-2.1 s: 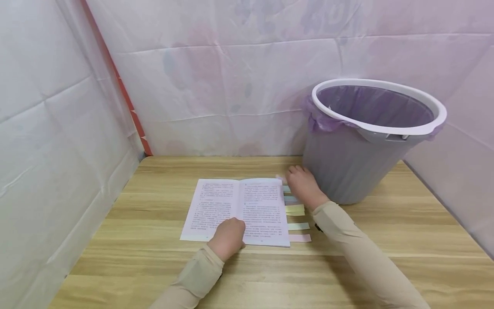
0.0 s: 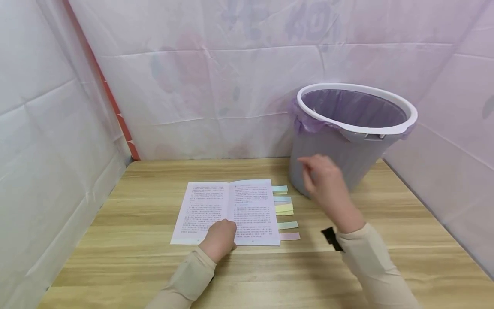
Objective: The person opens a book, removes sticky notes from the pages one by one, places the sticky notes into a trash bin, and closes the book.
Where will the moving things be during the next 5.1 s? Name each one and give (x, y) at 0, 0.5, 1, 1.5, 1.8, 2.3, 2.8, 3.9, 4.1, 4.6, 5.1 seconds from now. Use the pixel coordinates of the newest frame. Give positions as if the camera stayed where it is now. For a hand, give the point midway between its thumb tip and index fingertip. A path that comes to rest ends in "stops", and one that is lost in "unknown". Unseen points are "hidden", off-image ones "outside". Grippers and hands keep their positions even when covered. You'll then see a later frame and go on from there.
pale green square sticky note: hidden hidden hidden (257, 221) (257, 221) (257, 221) (257, 221) (253, 211) (255, 207) (258, 204) (262, 200)
left hand: (240, 246) (240, 246) (241, 241) (280, 263) (260, 243) (240, 238) (242, 242) stops
right hand: (310, 166) (286, 210) (280, 207) (267, 211) (271, 213) (276, 240) (270, 235) (270, 215) (273, 211) (276, 208) (280, 202)

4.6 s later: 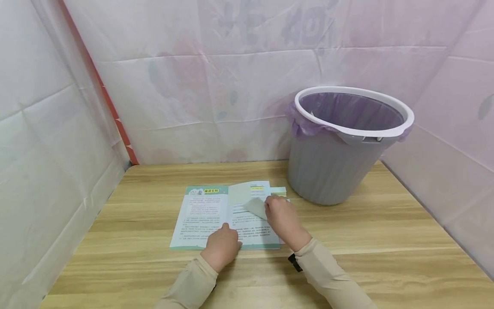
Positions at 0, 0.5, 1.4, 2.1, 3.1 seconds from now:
pale green square sticky note: (256, 207) (260, 203) (268, 191) (312, 133) hidden
right hand: (275, 211) (279, 205) (286, 193) (347, 144) (369, 111)

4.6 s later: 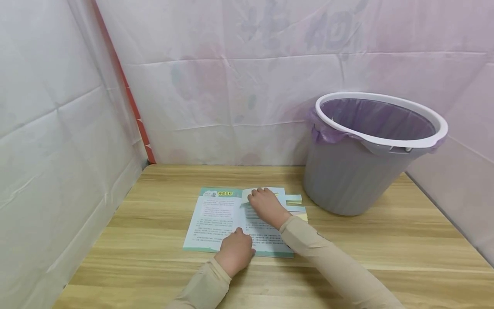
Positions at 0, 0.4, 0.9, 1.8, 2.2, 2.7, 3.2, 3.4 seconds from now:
pale green square sticky note: (248, 196) (249, 192) (252, 188) (256, 182) (260, 174) (264, 167) (305, 132) (365, 103)
right hand: (261, 203) (267, 195) (270, 191) (277, 185) (283, 181) (284, 172) (332, 145) (395, 122)

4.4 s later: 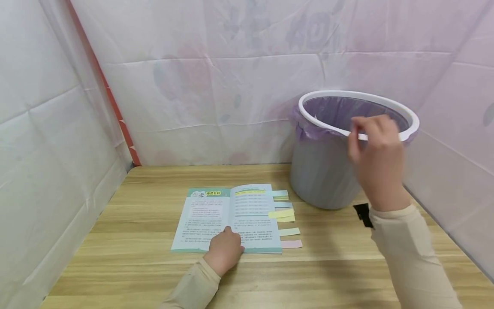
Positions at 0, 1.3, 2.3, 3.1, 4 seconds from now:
yellow sticky strip: (281, 214) (278, 211) (275, 212) (275, 210) (366, 105)
right hand: (363, 125) (292, 213) (291, 211) (291, 209) (394, 110)

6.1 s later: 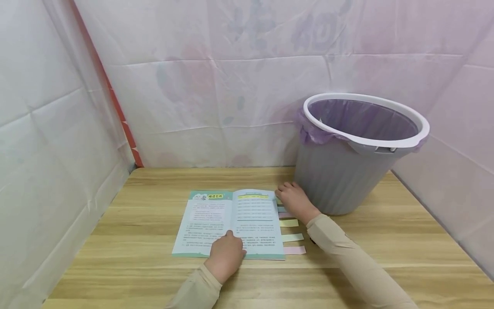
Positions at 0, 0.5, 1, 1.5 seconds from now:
mint green sticky strip: (275, 196) (274, 195) (273, 189) (289, 152)
right hand: (288, 199) (288, 196) (288, 187) (311, 151)

